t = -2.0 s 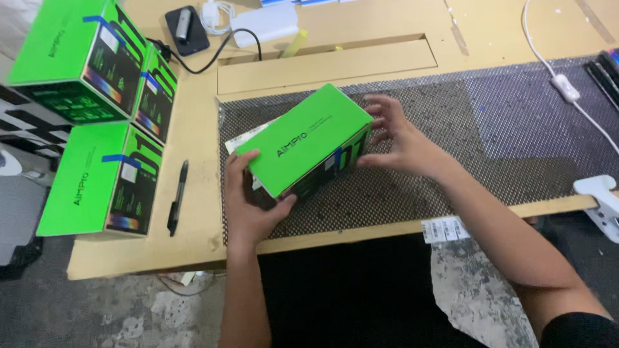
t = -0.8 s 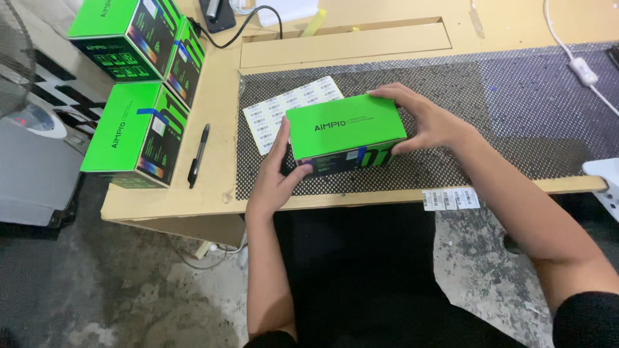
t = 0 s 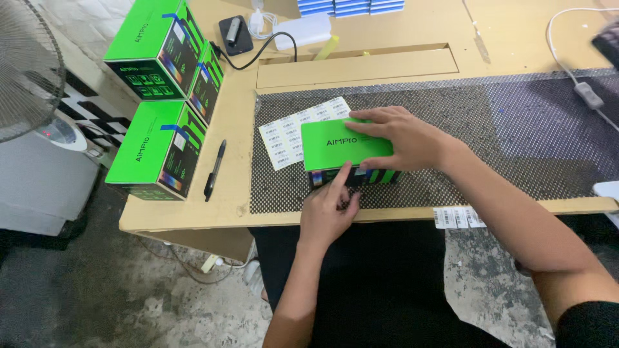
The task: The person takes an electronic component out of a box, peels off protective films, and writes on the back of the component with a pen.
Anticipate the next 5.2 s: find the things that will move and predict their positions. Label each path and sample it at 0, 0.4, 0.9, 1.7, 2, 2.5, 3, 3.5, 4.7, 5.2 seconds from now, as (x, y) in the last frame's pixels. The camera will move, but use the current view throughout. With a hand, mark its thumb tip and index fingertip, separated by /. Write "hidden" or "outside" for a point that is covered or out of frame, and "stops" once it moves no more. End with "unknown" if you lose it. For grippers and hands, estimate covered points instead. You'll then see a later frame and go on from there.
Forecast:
green AiMPro cardboard box: (350, 153) (351, 150) (349, 151) (356, 153) (360, 149) (359, 147) (359, 147) (359, 147) (359, 147) (364, 147)
stack of green-and-black flat packages: (608, 43) (608, 43) (608, 43) (608, 43) (608, 43) (518, 118) (524, 121) (547, 132) (540, 132) (537, 133)
left hand: (357, 202)/(351, 168) (354, 205)/(351, 172) (356, 210)/(352, 175) (352, 203)/(352, 169) (374, 214)/(372, 178) (516, 198)/(487, 166) (534, 176)/(479, 152) (559, 180)/(513, 145) (517, 211)/(513, 163) (299, 182)/(299, 175)
right hand: (356, 177)/(347, 131) (354, 175)/(348, 132) (357, 175)/(345, 129) (355, 139)/(343, 124) (427, 134)/(417, 102) (510, 137)/(519, 112) (516, 140)/(531, 128) (531, 159)/(566, 152) (556, 151)/(573, 133) (414, 186)/(414, 136)

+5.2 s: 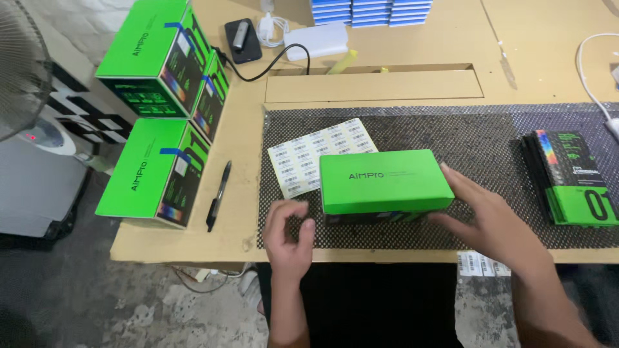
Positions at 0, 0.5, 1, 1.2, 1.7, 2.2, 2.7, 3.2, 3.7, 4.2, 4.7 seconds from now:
green AiMPro cardboard box: (383, 186) (376, 193) (376, 180) (375, 178) (379, 179) (377, 181) (376, 181) (374, 179) (375, 182) (372, 187) (280, 153)
stack of black 01 sleeves: (374, 182) (374, 182) (374, 182) (374, 182) (374, 182) (374, 182) (366, 178) (361, 183) (352, 184) (359, 182) (477, 111)
left hand: (308, 223)/(307, 213) (351, 228)/(343, 202) (365, 224)/(356, 211) (367, 236)/(357, 207) (341, 223)/(312, 185) (332, 216)/(314, 199) (375, 235)/(367, 205) (373, 238)/(368, 208) (372, 241)/(369, 211) (359, 236)/(296, 157) (282, 221)/(217, 190)
right hand: (433, 227)/(436, 171) (414, 228)/(439, 162) (392, 230)/(413, 134) (384, 209)/(409, 135) (453, 173)/(445, 116) (432, 178)/(429, 165) (387, 200)/(381, 163) (388, 206)/(380, 164) (369, 201)/(359, 168) (375, 198)/(366, 168) (464, 143)/(458, 95)

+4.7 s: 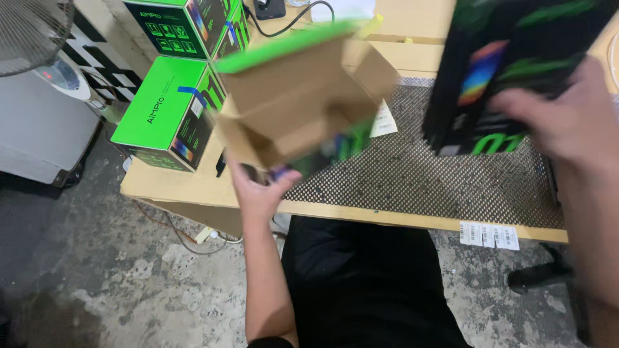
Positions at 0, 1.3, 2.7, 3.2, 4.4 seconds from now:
green AiMPro cardboard box: (302, 111) (246, 111) (248, 111) (245, 104) (241, 102)
stack of black 01 sleeves: (508, 72) (309, 131) stops
left hand: (297, 177)/(236, 142) (285, 164)/(206, 153) (284, 163)/(206, 154) (282, 169)/(203, 161) (264, 173)/(190, 169)
right hand: (489, 107)/(489, 61) (306, 129)/(321, 122) (371, 127)/(391, 93) (380, 121)/(392, 94) (379, 121)/(377, 87)

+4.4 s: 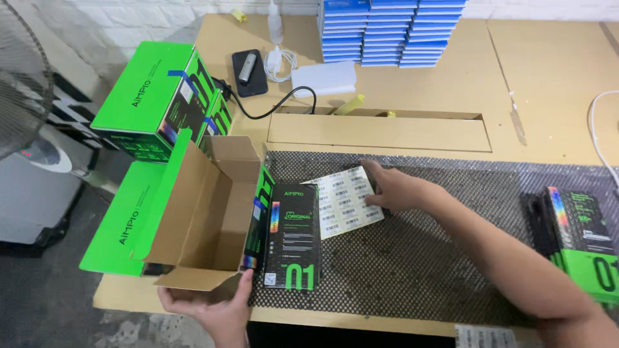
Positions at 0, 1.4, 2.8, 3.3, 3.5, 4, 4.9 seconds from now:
black 01 sleeve: hidden hidden (316, 240) (313, 236) (313, 236) (312, 234) (430, 258)
left hand: (247, 276)/(166, 289) (259, 272)/(174, 282) (232, 295)/(182, 309) (229, 297)/(186, 309) (235, 297)/(192, 307) (233, 298)/(192, 306) (231, 344)/outside
right hand: (367, 207)/(363, 167) (377, 210)/(376, 179) (327, 250)/(334, 255) (326, 246)/(334, 253) (324, 245)/(332, 252) (324, 245)/(333, 249) (448, 287)/(436, 275)

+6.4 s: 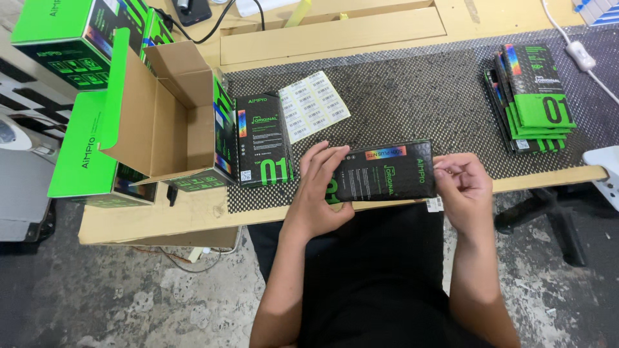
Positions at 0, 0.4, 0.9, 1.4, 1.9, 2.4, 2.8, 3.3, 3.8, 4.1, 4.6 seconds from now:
black 01 sleeve: (381, 173) (384, 183) (380, 162) (367, 148) (382, 145) stops
phone screen with orange flex cable: hidden hidden (485, 154) (448, 182) (377, 152) (364, 111) (350, 120) (337, 124) (344, 132) (340, 131) (337, 125)
left hand: (346, 209)/(350, 153) (346, 214)/(359, 163) (353, 200)/(344, 152) (367, 191)/(370, 166) (357, 190)/(369, 181) (340, 157)/(361, 143) (338, 157)/(353, 132) (333, 152)/(342, 125) (337, 158)/(337, 133) stops
right hand: (437, 176)/(443, 171) (426, 189)/(412, 186) (535, 171)/(522, 168) (506, 162)/(518, 185) (410, 148)/(410, 128) (383, 159)/(359, 174) (348, 181)/(349, 181) (346, 190)/(350, 186) (343, 194)/(351, 193) (343, 194)/(357, 200) (345, 193)/(346, 193)

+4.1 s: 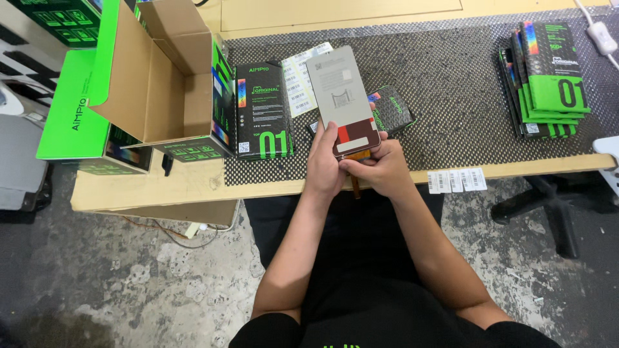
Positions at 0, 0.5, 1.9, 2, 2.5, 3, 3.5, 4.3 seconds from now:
phone screen with orange flex cable: (342, 101) (339, 93) (333, 93) (334, 96) (328, 96) (329, 98) (331, 99) (335, 99)
left hand: (338, 131)/(340, 105) (337, 131)/(342, 104) (331, 125)/(340, 98) (326, 128)/(337, 103) (317, 125)/(328, 104) (323, 126)/(329, 101) (322, 135)/(337, 108) (325, 137)/(343, 111)
right hand: (342, 167)/(356, 174) (344, 166)/(345, 166) (346, 159)/(362, 178) (348, 170)/(356, 184) (351, 205)/(349, 202) (373, 227)/(368, 219) (361, 215)/(356, 197) (364, 205)/(361, 193)

